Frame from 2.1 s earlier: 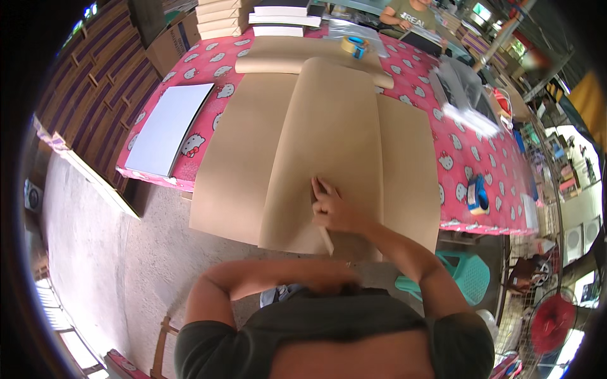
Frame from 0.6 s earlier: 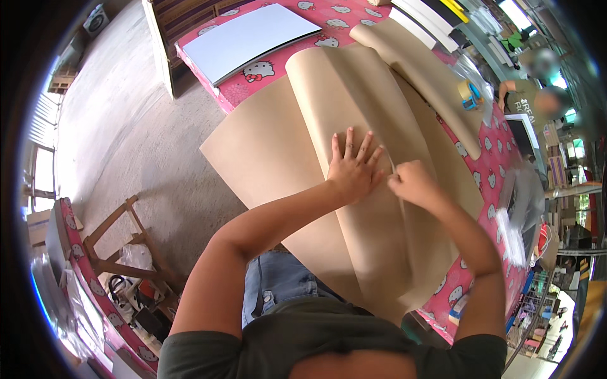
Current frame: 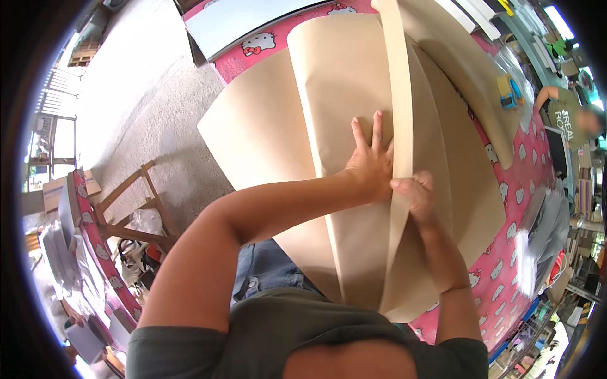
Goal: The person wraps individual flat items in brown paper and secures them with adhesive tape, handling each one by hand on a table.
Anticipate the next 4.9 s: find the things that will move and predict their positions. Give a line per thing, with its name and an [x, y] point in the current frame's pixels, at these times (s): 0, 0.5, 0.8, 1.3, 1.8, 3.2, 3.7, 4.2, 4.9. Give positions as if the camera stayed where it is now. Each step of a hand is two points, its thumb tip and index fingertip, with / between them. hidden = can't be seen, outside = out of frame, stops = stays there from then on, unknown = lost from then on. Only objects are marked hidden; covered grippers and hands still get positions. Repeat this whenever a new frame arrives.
brown paper-wrapped package: [372, 156] [374, 160] [368, 160] [374, 152] [373, 153] [383, 175] [381, 177] [392, 176] [378, 158]
blue tape dispenser with white label: [443, 331] [443, 331] [443, 331] [443, 331] hidden [476, 274] [336, 127] [386, 300] [457, 357]
left hand: [386, 181]/[398, 149] [319, 158]/[305, 143] [327, 170]/[304, 147] [380, 174]/[390, 135] [369, 152]/[373, 130] [349, 69]/[345, 65] [357, 71]/[345, 65] [364, 78]/[349, 77] [358, 74]/[342, 38]
right hand: [396, 180]/[389, 185] [411, 166]/[408, 168] [386, 180]/[401, 193] [385, 177]/[389, 188] [383, 172]/[383, 191] [471, 289]/[496, 276] [345, 118]/[363, 90] [386, 313]/[406, 276] [470, 352]/[481, 340]

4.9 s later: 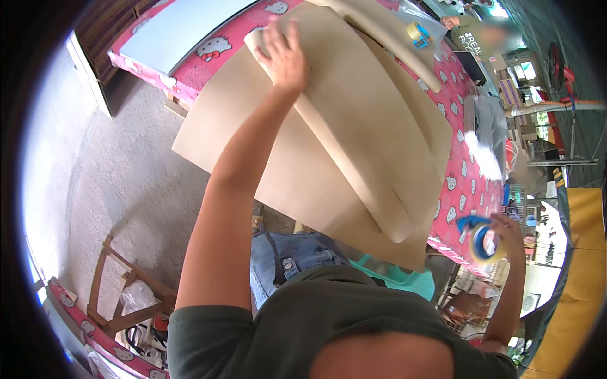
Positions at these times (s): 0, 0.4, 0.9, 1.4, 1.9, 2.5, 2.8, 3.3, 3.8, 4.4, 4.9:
brown paper-wrapped package: [356, 118] [393, 135] [381, 133] [360, 108] [365, 114] [364, 122] [359, 116] [367, 126] [350, 106] [352, 101] [385, 119]
blue tape dispenser with white label: [482, 237] [461, 176] [462, 186] stops
left hand: [317, 57]/[302, 30] [397, 217]/[405, 194] [345, 176]/[318, 161] [310, 134]/[278, 122] [357, 222]/[344, 220] [330, 204]/[323, 195] [330, 205]/[324, 198] [324, 209]/[318, 199] [319, 160]/[333, 137] [307, 146]/[267, 142] [358, 130]/[352, 119]
right hand: [489, 226]/[490, 217] [448, 186]/[459, 172] [405, 134]/[392, 139] [397, 104]/[374, 114] [363, 180]/[357, 174] [359, 160]/[348, 154] [351, 148]/[337, 143] [339, 209]/[335, 176] [344, 142]/[347, 132] [356, 135]/[357, 126] [398, 153]/[410, 140]

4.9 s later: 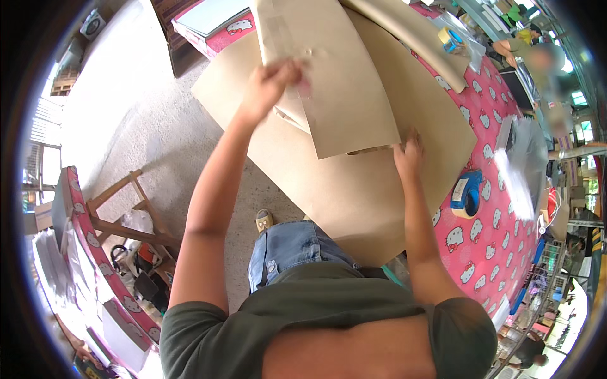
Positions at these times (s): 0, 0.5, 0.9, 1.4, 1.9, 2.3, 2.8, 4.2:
brown paper-wrapped package: [324, 62] [320, 57] [321, 57] [322, 61] [316, 65] [317, 62] [314, 65] [300, 52]
left hand: [301, 74]/[307, 70] [309, 77]/[302, 57] [277, 99]/[285, 122] [291, 94]/[295, 103] [336, 188]/[335, 200] [324, 103]/[316, 78] [300, 119]/[303, 77] [302, 117]/[304, 81]
right hand: [393, 140]/[411, 129] [328, 130]/[330, 114] [408, 114]/[394, 126] [371, 87]/[368, 92] [372, 163]/[379, 172] [338, 111]/[340, 79] [320, 114]/[321, 72] [345, 96]/[353, 94]

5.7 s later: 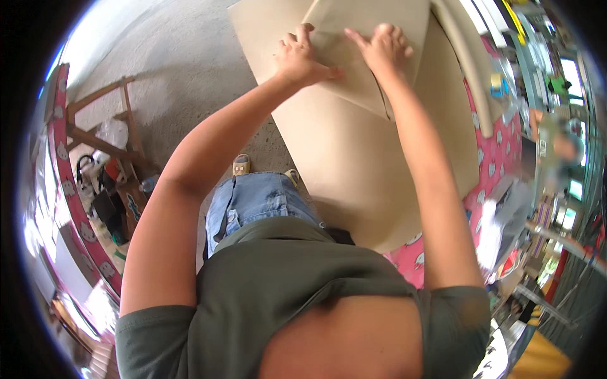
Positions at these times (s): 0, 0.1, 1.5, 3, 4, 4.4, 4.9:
brown paper-wrapped package: [365, 40] [368, 38] [340, 40] [375, 28] outside hidden hidden
blue tape dispenser with white label: [466, 220] [466, 220] [379, 50] [444, 211] [454, 200] stops
left hand: [339, 74]/[307, 28] [334, 68]/[301, 25] [314, 43]/[262, 17] [335, 60]/[337, 29] unknown
right hand: [345, 40]/[381, 34] [373, 33]/[404, 30] [410, 55]/[419, 34] [426, 210]/[447, 211] [498, 40]/[533, 90] [523, 40]/[575, 128] [529, 16]/[534, 32]

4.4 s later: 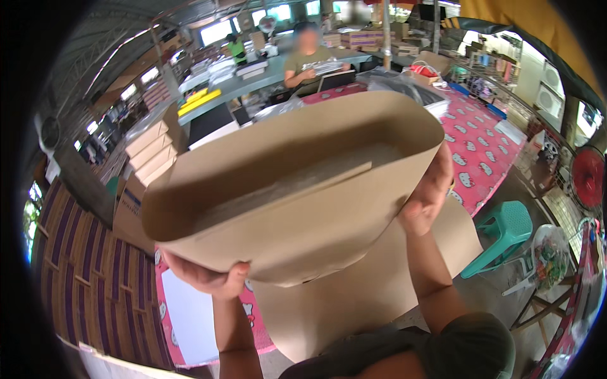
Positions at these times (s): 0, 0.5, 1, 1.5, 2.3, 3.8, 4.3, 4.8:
brown paper-wrapped package: [299, 204] [298, 197] [293, 207] [291, 208] [283, 210] [260, 232] [284, 207] [313, 186]
left hand: [245, 267]/[158, 241] [268, 280]/[249, 219] [245, 212]/[220, 185] [235, 209]/[228, 196] [244, 207]/[240, 205] [240, 182]/[240, 175] [238, 175]/[241, 171] [255, 239]/[250, 218]
right hand: [405, 217]/[429, 144] [373, 202]/[368, 185] [358, 153]/[358, 127] [314, 104]/[312, 84] [300, 67]/[296, 64] [221, 181]/[207, 173] [262, 78]/[258, 61] [384, 212]/[373, 190]

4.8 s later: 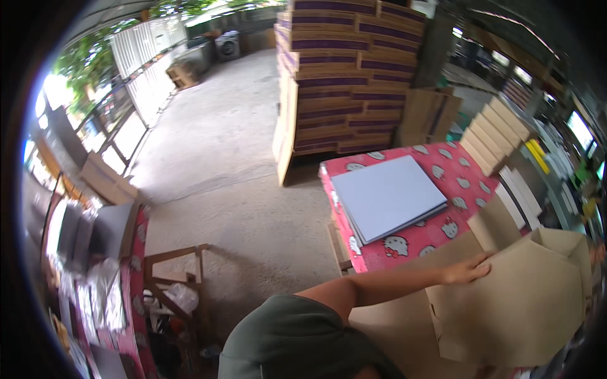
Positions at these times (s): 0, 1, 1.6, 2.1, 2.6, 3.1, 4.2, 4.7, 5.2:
brown paper-wrapped package: [507, 303] [457, 317] [441, 317] [447, 304] [457, 303] [449, 310] [461, 298] stops
left hand: [491, 267]/[495, 255] [501, 298]/[491, 280] [419, 297]/[393, 274] [457, 253]/[455, 233] [435, 306]/[449, 294] [425, 312]/[438, 300] [409, 331]/[444, 316] [410, 335]/[447, 318] [411, 333]/[449, 318]
right hand: [466, 365]/[485, 353] [466, 348]/[482, 338] [474, 354]/[483, 351] [433, 362]/[431, 361] [448, 317]/[452, 307] [421, 339]/[445, 323] [419, 347]/[448, 329] [420, 355]/[449, 340] [399, 368]/[434, 368]

